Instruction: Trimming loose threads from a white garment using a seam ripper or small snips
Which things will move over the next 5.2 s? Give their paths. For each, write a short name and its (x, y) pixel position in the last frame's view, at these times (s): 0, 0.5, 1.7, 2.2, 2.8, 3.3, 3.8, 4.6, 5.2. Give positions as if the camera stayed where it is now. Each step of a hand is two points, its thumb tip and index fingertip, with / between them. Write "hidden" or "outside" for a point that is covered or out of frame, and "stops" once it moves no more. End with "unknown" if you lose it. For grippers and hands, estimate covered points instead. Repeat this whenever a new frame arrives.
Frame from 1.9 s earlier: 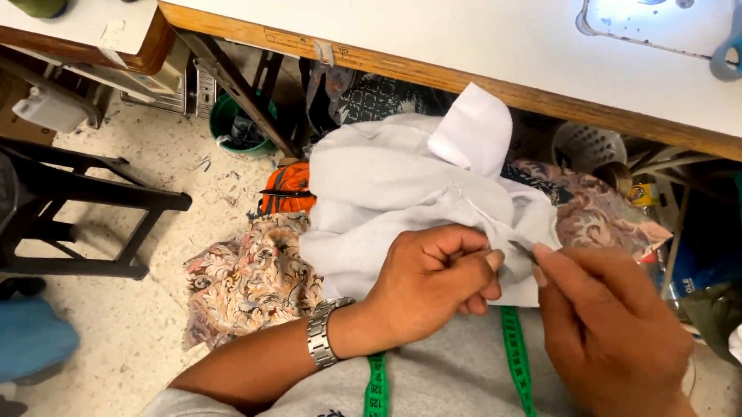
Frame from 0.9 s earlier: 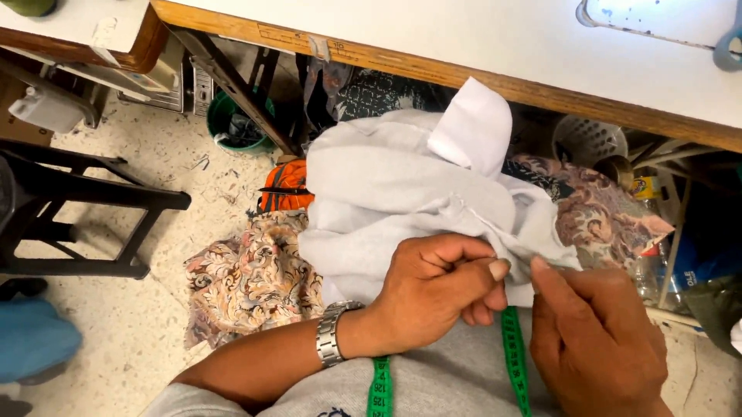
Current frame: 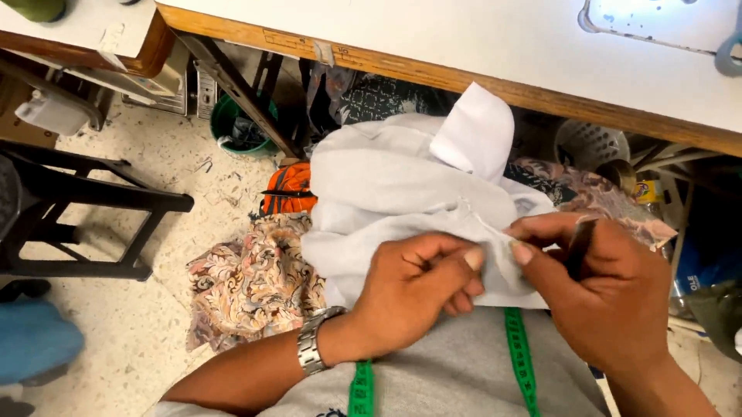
white garment: (425, 200) (417, 205) (406, 204) (413, 203) (415, 187) (415, 206) (411, 209) (401, 213) (407, 211)
thin metal seam ripper blade: (579, 247) (566, 285) (513, 254) (565, 281) (526, 269) (535, 270) (559, 282) (503, 263) (544, 281)
left hand: (480, 260)/(486, 266) (483, 263)/(488, 280) (495, 265)/(495, 278) (491, 271)/(491, 280) (471, 260)/(458, 237) (482, 280)/(431, 291) (482, 275)/(480, 284) (485, 278)/(428, 292) (474, 275)/(435, 297)
right hand: (517, 245)/(525, 228) (512, 258)/(522, 246) (538, 271)/(527, 256) (567, 300)/(573, 268) (499, 265)/(521, 234) (506, 262)/(534, 234) (532, 272)/(550, 245) (520, 274)/(515, 263) (553, 295)/(558, 270)

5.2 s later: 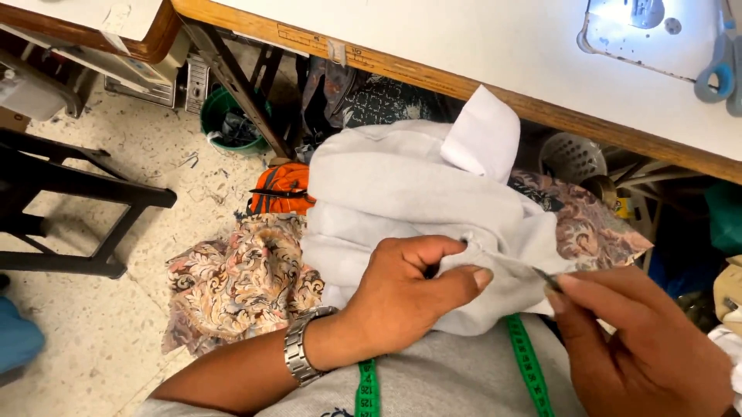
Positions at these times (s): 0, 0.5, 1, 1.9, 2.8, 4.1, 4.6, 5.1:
thin metal seam ripper blade: (550, 280) (524, 276) (514, 272) (484, 265) (496, 268) (524, 301) (520, 286) (503, 271)
left hand: (488, 272)/(450, 292) (472, 276)/(469, 288) (473, 269)/(475, 273) (474, 278)/(464, 294) (473, 276)/(468, 290) (479, 286)/(497, 274) (469, 288)/(462, 294) (471, 269)/(461, 288)
right hand: (558, 294)/(564, 270) (499, 268)/(514, 245) (532, 289)/(523, 274) (509, 283)/(499, 271) (518, 285)/(508, 266) (513, 283)/(490, 260) (486, 272)/(477, 268) (530, 289)/(521, 263)

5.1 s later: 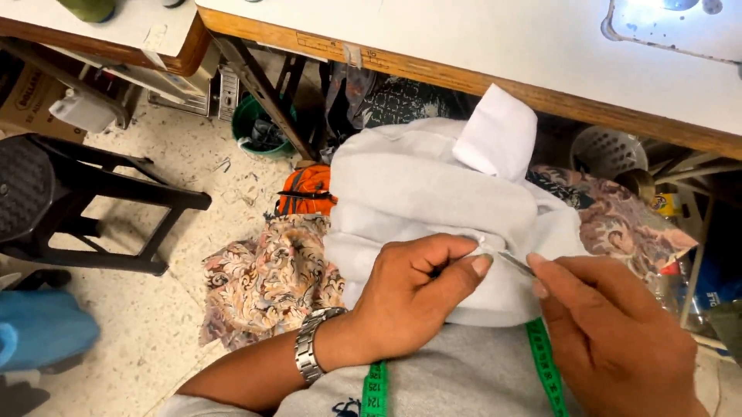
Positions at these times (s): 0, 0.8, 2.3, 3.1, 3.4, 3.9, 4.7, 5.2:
thin metal seam ripper blade: (519, 265) (506, 251) (512, 292) (506, 269) (497, 264) (489, 267) (531, 274) (507, 271)
left hand: (485, 262)/(475, 282) (485, 270)/(482, 280) (463, 275)/(466, 279) (477, 269)/(476, 269) (477, 274)/(475, 274) (477, 283)/(469, 279) (472, 286)/(466, 281) (466, 285)/(458, 284)
right hand: (548, 284)/(538, 257) (529, 283)/(519, 267) (492, 262)/(485, 255) (526, 280)/(526, 259) (518, 278)/(510, 260) (509, 288)/(506, 271) (541, 295)/(546, 264) (479, 269)/(474, 265)

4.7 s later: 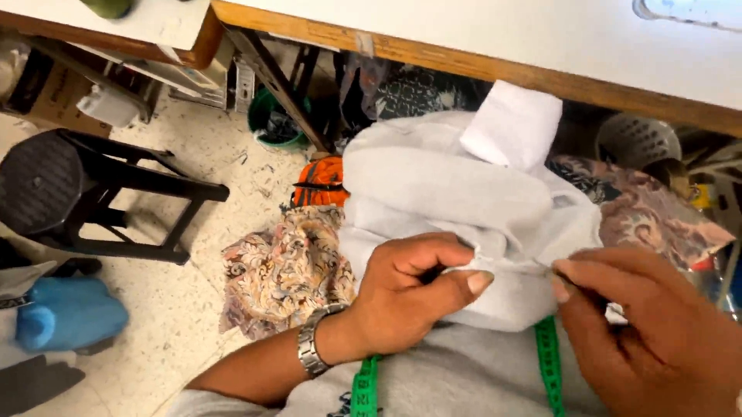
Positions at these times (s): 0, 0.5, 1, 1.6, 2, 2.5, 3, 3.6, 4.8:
white garment: (464, 206) (461, 204) (455, 203) (465, 203) (473, 199) (479, 199) (464, 205) (509, 233) (482, 179)
thin metal seam ripper blade: (547, 268) (521, 264) (519, 258) (570, 269) (584, 270) (625, 244) (510, 300) hidden (689, 208)
left hand: (485, 279)/(478, 274) (478, 278)/(470, 277) (469, 263)/(474, 255) (486, 267)/(484, 257) (466, 236)/(461, 241) (464, 260)/(471, 244) (500, 292)/(489, 268) (489, 204)/(516, 171) (469, 282)/(478, 276)
right hand: (558, 289)/(564, 257) (492, 261)/(487, 257) (521, 242)/(492, 234) (516, 261)/(508, 237) (538, 267)/(530, 239) (581, 243)/(583, 226) (506, 287)/(509, 234) unknown

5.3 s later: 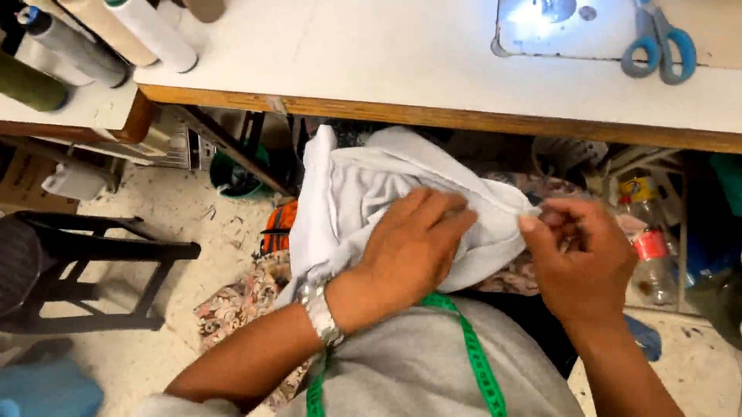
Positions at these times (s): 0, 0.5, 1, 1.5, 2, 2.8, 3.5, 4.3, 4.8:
white garment: (394, 188) (431, 231) (375, 186) (385, 195) (361, 265) (386, 242) (350, 246) (346, 251) (347, 252)
thin metal seam ripper blade: (566, 235) (573, 219) (546, 265) (560, 293) (498, 288) (548, 198) (525, 298) (462, 339) (450, 335)
left hand: (457, 228)/(475, 210) (457, 203)/(445, 201) (443, 277)/(454, 248) (446, 264)/(458, 256) (465, 261)/(451, 250) (419, 288)/(414, 280) (418, 325)/(428, 316) (407, 337)/(424, 335) (409, 344)/(432, 339)
right hand: (528, 218)/(545, 204) (521, 225)/(519, 218) (491, 277)/(494, 255) (485, 294)/(500, 265) (453, 285)/(467, 271) (478, 211)/(469, 188) (516, 314)/(489, 270) (467, 358)/(462, 318) (465, 361)/(460, 325)

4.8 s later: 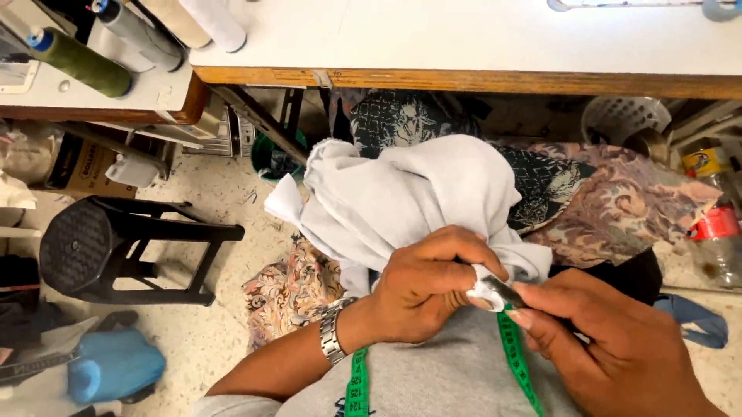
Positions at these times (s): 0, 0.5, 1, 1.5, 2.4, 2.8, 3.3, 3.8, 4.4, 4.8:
white garment: (408, 205) (411, 203) (413, 200) (415, 198) (415, 201) (421, 199) (403, 175) (402, 176) (405, 175) (419, 188)
thin metal seam ripper blade: (508, 294) (507, 296) (507, 299) (498, 302) hidden hidden (532, 232) (578, 217) (595, 219) (582, 222)
left hand: (475, 292)/(495, 291) (482, 295)/(493, 293) (482, 313)/(483, 298) (478, 310)/(491, 303) (487, 313)/(492, 302) (485, 308)/(494, 304) (486, 269)/(494, 229) (509, 240)/(498, 219) (516, 234)/(514, 221) (493, 197)/(492, 195)
right hand: (524, 320)/(518, 284) (536, 334)/(505, 312) (529, 327)/(521, 288) (522, 327)/(512, 295) (529, 326)/(512, 305) (540, 341)/(518, 310) (509, 258)/(492, 204) (522, 236)/(526, 202) (546, 240)/(560, 217) (540, 235)/(549, 209)

